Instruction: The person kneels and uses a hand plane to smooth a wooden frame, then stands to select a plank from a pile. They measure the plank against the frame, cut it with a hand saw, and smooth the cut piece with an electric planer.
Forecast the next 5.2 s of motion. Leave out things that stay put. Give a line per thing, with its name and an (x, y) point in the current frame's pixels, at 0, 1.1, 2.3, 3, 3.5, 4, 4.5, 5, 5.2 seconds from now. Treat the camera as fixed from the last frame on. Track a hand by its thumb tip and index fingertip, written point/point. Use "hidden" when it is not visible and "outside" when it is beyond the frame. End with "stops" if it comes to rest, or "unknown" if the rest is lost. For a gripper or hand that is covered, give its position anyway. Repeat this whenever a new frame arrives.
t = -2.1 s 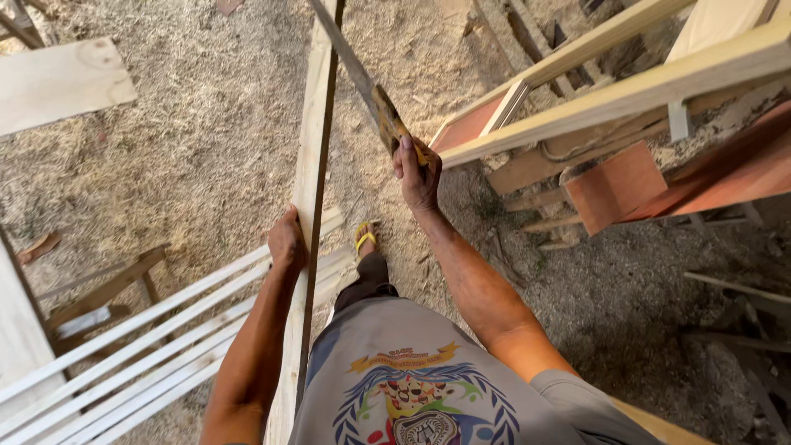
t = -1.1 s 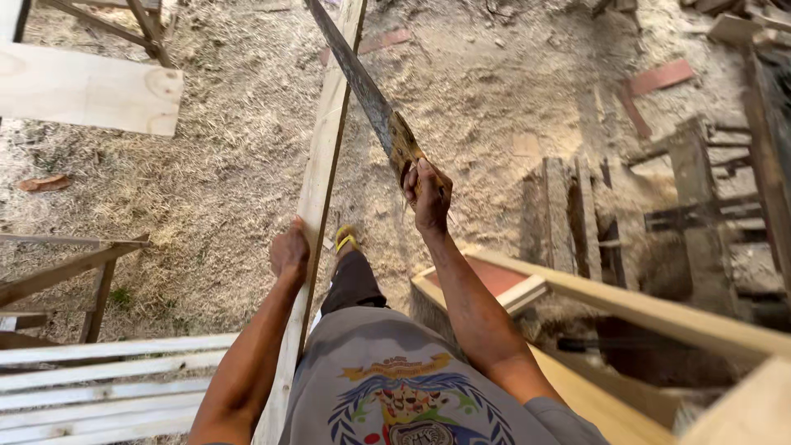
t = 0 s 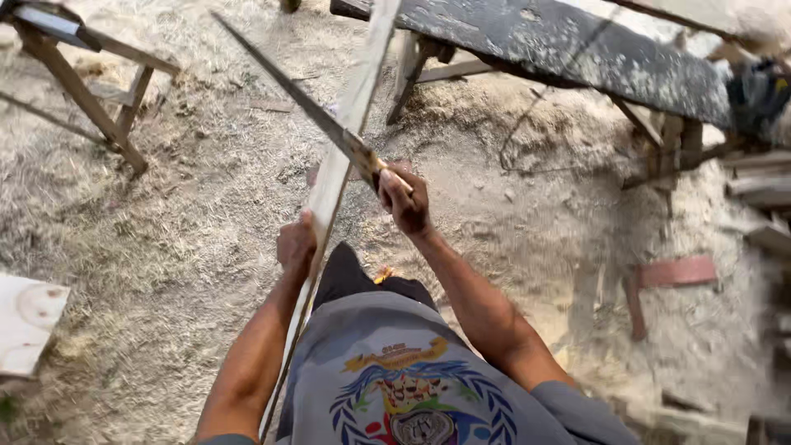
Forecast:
hand saw with wooden handle: (331, 127) (364, 1) (413, 27) (414, 31) (406, 25) (433, 25) (435, 29) (424, 27) (409, 32)
long pale wooden plank: (324, 204) (388, 95) (393, 88) (393, 90) stops
left hand: (306, 208)/(304, 236) (386, 65)/(387, 92) (389, 59)/(396, 83) (388, 63)/(397, 84) (417, 72)/(382, 72) (400, 91)/(386, 82) (398, 92)/(384, 82) (403, 88)/(386, 80) (400, 85)/(386, 78)
right hand: (388, 179)/(380, 190) (423, 2)/(431, 18) (460, 31)/(448, 28) (461, 35)/(446, 32) (449, 33)/(433, 28) (480, 29)/(466, 20) (482, 34)/(465, 22) (469, 33)/(454, 21) (450, 43)/(434, 29)

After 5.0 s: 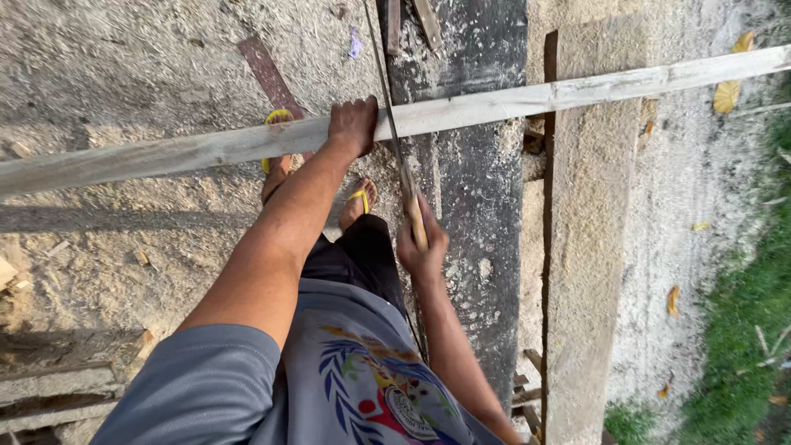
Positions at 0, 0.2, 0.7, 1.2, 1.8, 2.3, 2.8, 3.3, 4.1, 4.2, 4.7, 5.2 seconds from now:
hand saw with wooden handle: (398, 148) (394, 126) (398, 147) (401, 157) (407, 186) (407, 189) (406, 182) (403, 170) (408, 209) (408, 214) (406, 200) (402, 205)
long pale wooden plank: (346, 129) (347, 129) (348, 130) (347, 129) (339, 137) (334, 142) (332, 145) (334, 144) (329, 147) stops
left hand: (363, 138)/(366, 110) (364, 133)/(366, 109) (360, 133)/(365, 112) (363, 137)/(367, 111) (362, 136)/(365, 113) (365, 133)/(370, 108) (369, 135)/(373, 107) (367, 136)/(371, 113) (373, 129)/(371, 120) (375, 121)/(370, 121) (366, 135)/(369, 113) (364, 136)/(365, 119)
right hand: (410, 216)/(419, 189) (400, 190)/(412, 162) (405, 210)/(416, 181) (408, 226)/(423, 195) (417, 261)/(429, 228) (417, 265)/(430, 231) (419, 253)/(427, 217) (411, 232)/(421, 197) (421, 289)/(430, 254) (420, 294)/(429, 257) (417, 272)/(427, 237) (413, 278)/(423, 239)

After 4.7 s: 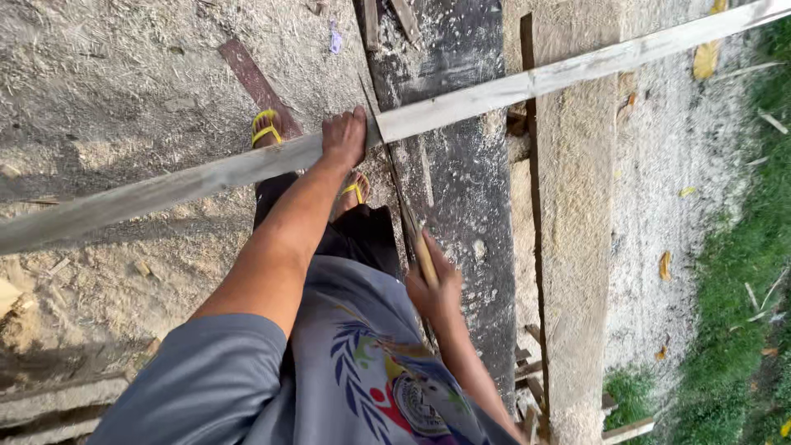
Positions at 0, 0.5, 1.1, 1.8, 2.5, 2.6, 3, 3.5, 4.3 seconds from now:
hand saw with wooden handle: (400, 192) (397, 196) (375, 136) (364, 126) (373, 150) (378, 163) (405, 255) (384, 171) (393, 183)
long pale wooden plank: (319, 147) (318, 149) (312, 146) (303, 150) (308, 164) (311, 160) (310, 160) (293, 173) (233, 196)
left hand: (357, 131)/(357, 109) (354, 132)/(354, 115) (351, 131)/(352, 105) (341, 149)/(342, 124) (349, 154)/(349, 135) (350, 151)/(351, 135) (345, 144)/(350, 135) (344, 158)/(345, 130) (332, 144)/(318, 108)
right hand: (416, 259)/(423, 225) (414, 265)/(420, 228) (383, 202)/(397, 173) (366, 168)/(377, 140) (372, 192)/(385, 162) (385, 208)/(395, 179) (416, 314)/(425, 280) (386, 216)/(389, 190) (396, 229)/(401, 201)

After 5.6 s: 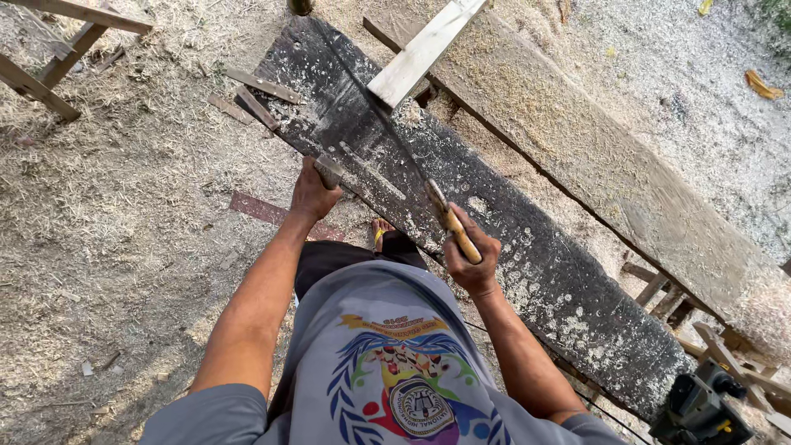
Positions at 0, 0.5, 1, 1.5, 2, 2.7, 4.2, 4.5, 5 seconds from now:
hand saw with wooden handle: (408, 151) (444, 137) (497, 128) (489, 151) stops
long pale wooden plank: (315, 192) (328, 186) (330, 198) (314, 202) (361, 280) (440, 306) (470, 241) (450, 224) (426, 195)
dark green electric planer: (700, 408) (700, 408) (700, 408) (700, 408) (700, 408) (700, 408) (680, 391) (634, 341) (542, 239)
left hand: (337, 187)/(318, 165) (355, 180)/(341, 152) (382, 179)/(369, 147) (354, 207)/(345, 168) (423, 324)/(446, 300) (526, 409)/(538, 395) (557, 311)/(561, 300) (533, 291)/(541, 280) (440, 236)/(437, 215)
right hand: (453, 233)/(455, 204) (459, 212)/(469, 184) (450, 208)/(470, 171) (406, 242)/(424, 236) (434, 335)/(448, 337) (522, 416)/(533, 413) (669, 384)/(670, 384) (623, 340)/(625, 336) (545, 243)/(552, 234)

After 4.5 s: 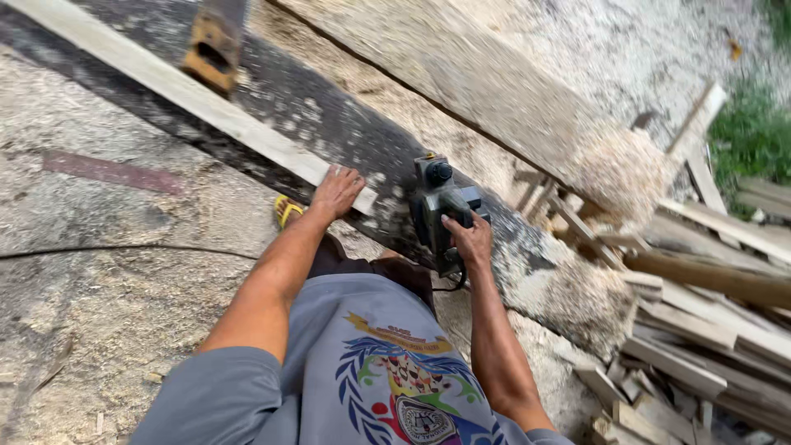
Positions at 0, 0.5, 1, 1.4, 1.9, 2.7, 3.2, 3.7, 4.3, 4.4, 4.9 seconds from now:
hand saw with wooden handle: (220, 25) (220, 25) outside outside outside outside outside outside outside outside outside
long pale wooden plank: (204, 105) (179, 83) stops
dark green electric planer: (446, 213) (325, 111) (305, 95) stops
left hand: (360, 189)/(369, 176) (221, 133)/(208, 107) (166, 128)/(148, 104) (44, 152)/(24, 137) outside outside outside outside outside outside outside
right hand: (446, 218)/(452, 216) (338, 120)/(350, 112) (238, 88)/(229, 61) (223, 69)/(237, 43) (78, 0)/(118, 5) outside outside outside outside outside outside

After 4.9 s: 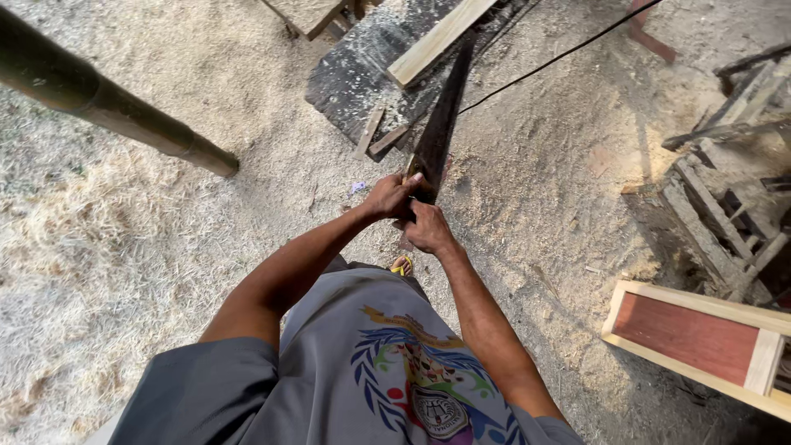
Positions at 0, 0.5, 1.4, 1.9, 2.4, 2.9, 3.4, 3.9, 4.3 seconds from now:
hand saw with wooden handle: (439, 130) (441, 130) (481, 102) (571, 226) (630, 180) (689, 69) outside outside outside
left hand: (420, 175)/(425, 190) (435, 163)/(430, 179) (499, 142)/(480, 159) (575, 225)/(560, 228) (658, 211)/(619, 222) (660, 78)/(643, 103) outside/(636, 4) outside outside
right hand: (401, 220)/(403, 210) (440, 218)/(437, 201) (487, 170)/(493, 177) (578, 246)/(581, 252) (656, 228)/(662, 231) (689, 98)/(693, 107) (693, 1)/outside outside outside

